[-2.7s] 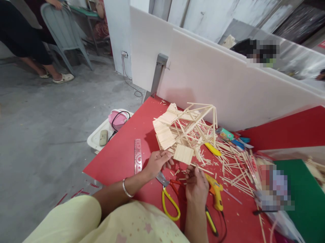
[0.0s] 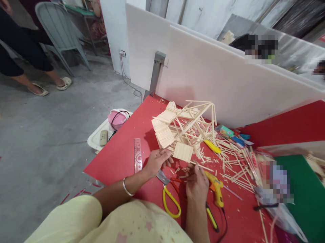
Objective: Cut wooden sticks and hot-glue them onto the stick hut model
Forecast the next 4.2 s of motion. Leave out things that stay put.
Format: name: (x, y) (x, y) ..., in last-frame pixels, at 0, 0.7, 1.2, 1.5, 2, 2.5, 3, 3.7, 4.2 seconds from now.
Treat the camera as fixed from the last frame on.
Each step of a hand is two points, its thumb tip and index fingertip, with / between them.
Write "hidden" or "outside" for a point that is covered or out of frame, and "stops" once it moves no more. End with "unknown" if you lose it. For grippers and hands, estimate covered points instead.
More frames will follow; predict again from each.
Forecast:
long wooden stick: (193, 163) (192, 162) (208, 186) (202, 191) (190, 182) (179, 164) (180, 164) (181, 163) (186, 163)
left hand: (171, 152)/(172, 158) (169, 147)/(170, 155) (175, 154)/(174, 158) (178, 160)/(176, 162) (174, 180)/(172, 185) (170, 166)/(167, 167) (171, 167)/(169, 168) (177, 169)/(175, 171) (186, 171)/(184, 171)
right hand: (195, 166)/(194, 164) (199, 167)/(195, 165) (212, 190)/(207, 185) (205, 193)/(199, 188) (196, 188)/(190, 183) (186, 204)/(182, 198) (200, 207)/(199, 199) (188, 200)/(186, 193) (191, 196)/(188, 190)

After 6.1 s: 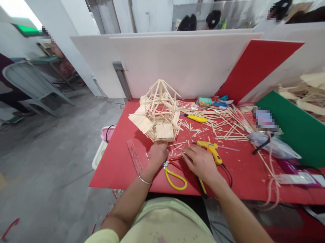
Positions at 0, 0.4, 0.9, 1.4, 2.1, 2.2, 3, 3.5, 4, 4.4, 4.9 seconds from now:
long wooden stick: (172, 145) (176, 146) (156, 151) stops
left hand: (165, 147)/(167, 146) (171, 152)/(171, 154) (156, 151)/(158, 154) (154, 142)/(156, 146) (155, 139)/(158, 143) (155, 139)/(158, 144) (156, 139)/(157, 146) (156, 139)/(159, 144) stops
right hand: (184, 154)/(182, 151) (182, 164)/(178, 161) (156, 164)/(153, 166) (151, 159)/(151, 163) (154, 158)/(152, 164) stops

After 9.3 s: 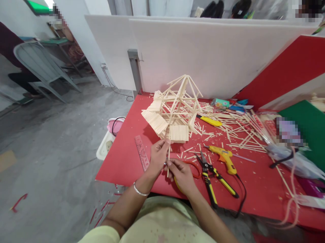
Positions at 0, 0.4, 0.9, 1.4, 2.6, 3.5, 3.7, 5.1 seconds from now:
long wooden stick: (169, 151) (169, 151) (179, 156) (183, 158) (176, 166) (177, 174) (179, 170) (169, 147)
black and yellow cutting pliers: (208, 170) (208, 170) (211, 171) (226, 185) (204, 174) (206, 177) (207, 182) (209, 169)
left hand: (170, 140)/(173, 144) (170, 140)/(172, 144) (183, 160)/(184, 163) (189, 159)/(188, 167) (195, 166)/(194, 172) (198, 166)/(196, 172) (196, 168)/(193, 174) (181, 160)/(180, 160)
right hand: (168, 161)/(166, 167) (168, 161)/(165, 165) (203, 191)/(216, 173) (237, 196)/(220, 190) (208, 189)/(204, 169) (213, 198)/(202, 172) (215, 204)/(200, 184) (198, 183)/(195, 169)

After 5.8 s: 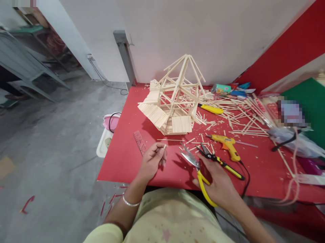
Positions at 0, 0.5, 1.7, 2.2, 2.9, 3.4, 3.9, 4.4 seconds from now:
short wooden stick piece: (164, 148) (168, 154) (169, 152) (170, 151) (174, 147) (169, 136) (170, 123) (170, 123)
scissors with red and yellow handles: (199, 169) (193, 170) (192, 168) (191, 167) (183, 158) (181, 161) stops
left hand: (164, 149)/(166, 148) (173, 154)/(177, 155) (173, 153)/(176, 155) (170, 150)/(172, 153) (174, 143)/(172, 146) (171, 133)/(169, 137) (173, 126)/(169, 131) (173, 125)/(170, 129)
right hand: (195, 177)/(199, 156) (188, 177)/(189, 157) (187, 175)/(188, 158) (186, 173)/(188, 159) (176, 158)/(172, 158) (179, 154)/(174, 153) (183, 153)/(178, 155) (183, 145)/(182, 131)

